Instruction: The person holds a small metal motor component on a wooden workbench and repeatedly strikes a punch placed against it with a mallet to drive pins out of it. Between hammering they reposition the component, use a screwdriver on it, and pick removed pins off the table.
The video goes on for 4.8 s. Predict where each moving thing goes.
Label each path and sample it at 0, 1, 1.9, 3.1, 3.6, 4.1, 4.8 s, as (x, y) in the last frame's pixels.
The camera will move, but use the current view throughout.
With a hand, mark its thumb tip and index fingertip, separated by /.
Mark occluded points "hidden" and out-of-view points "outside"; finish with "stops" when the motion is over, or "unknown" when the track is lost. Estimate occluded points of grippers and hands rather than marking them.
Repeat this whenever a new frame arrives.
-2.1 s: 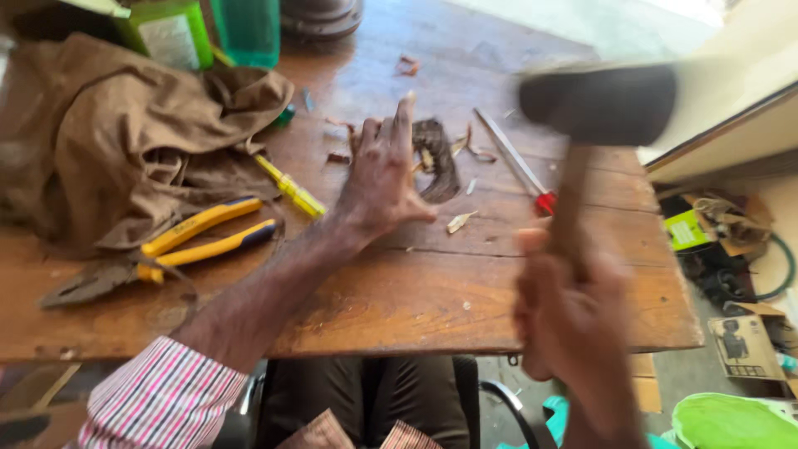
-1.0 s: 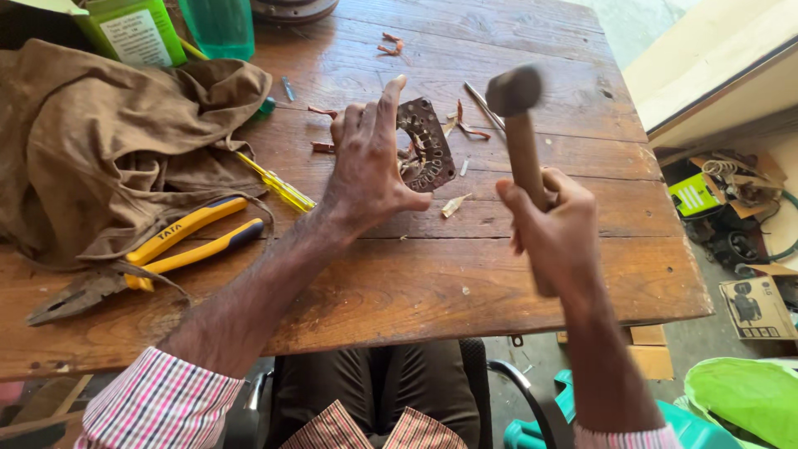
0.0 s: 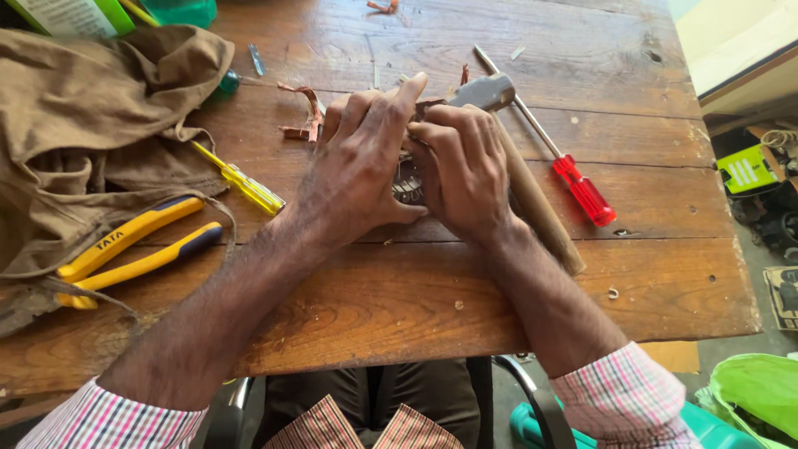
left hand: (423, 211)/(413, 76) (435, 205)/(415, 71) (435, 205)/(416, 82) (419, 173)/(375, 82) (421, 150)/(397, 101) (420, 141)/(422, 94) (412, 144)/(421, 98)

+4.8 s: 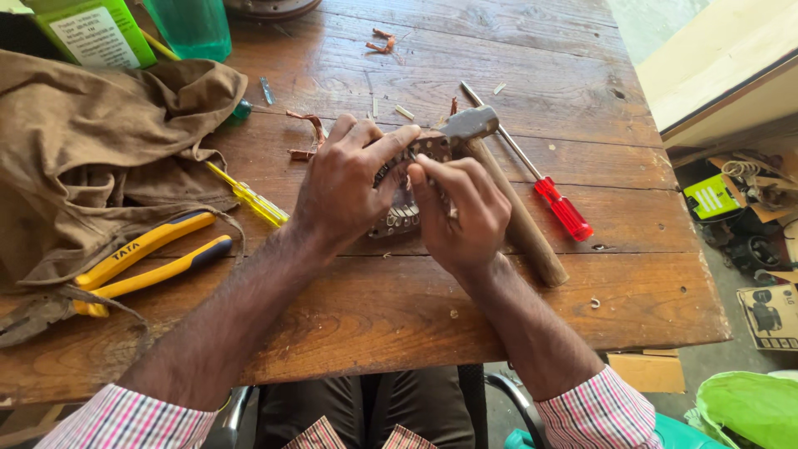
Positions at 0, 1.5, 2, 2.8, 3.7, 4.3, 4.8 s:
wooden-handled hammer: (505, 191) (505, 191) (505, 191) (505, 191) (579, 172) (509, 237) (538, 228)
square metal motor stator: (399, 185) (402, 190) (402, 184) (423, 181) (419, 179) (417, 177) (426, 174)
thin metal punch: (413, 155) (448, 166) (438, 157) hidden (450, 161) (453, 155) (456, 151)
left hand: (408, 167)/(415, 126) (410, 173)/(404, 135) (406, 164)/(401, 127) (439, 160)/(432, 125) (452, 156)/(450, 122) (449, 151)/(447, 114) (457, 145)/(450, 116)
right hand: (421, 164)/(426, 158) (477, 165)/(484, 170) (460, 155)/(468, 158) (446, 165)/(455, 156) (549, 234)/(528, 233) (491, 281)/(506, 302) (505, 279)/(513, 307)

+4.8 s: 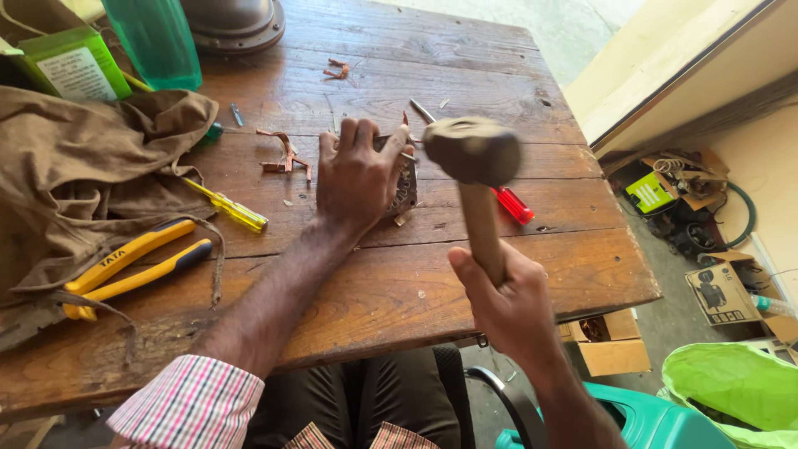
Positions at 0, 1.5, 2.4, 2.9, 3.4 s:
wooden-handled hammer: (479, 210) (457, 221) (482, 237) (483, 228) (442, 227)
right hand: (457, 257)/(468, 281) (444, 261)/(458, 283) (456, 267)/(465, 286) (452, 263)/(462, 292) (434, 263)/(443, 277)

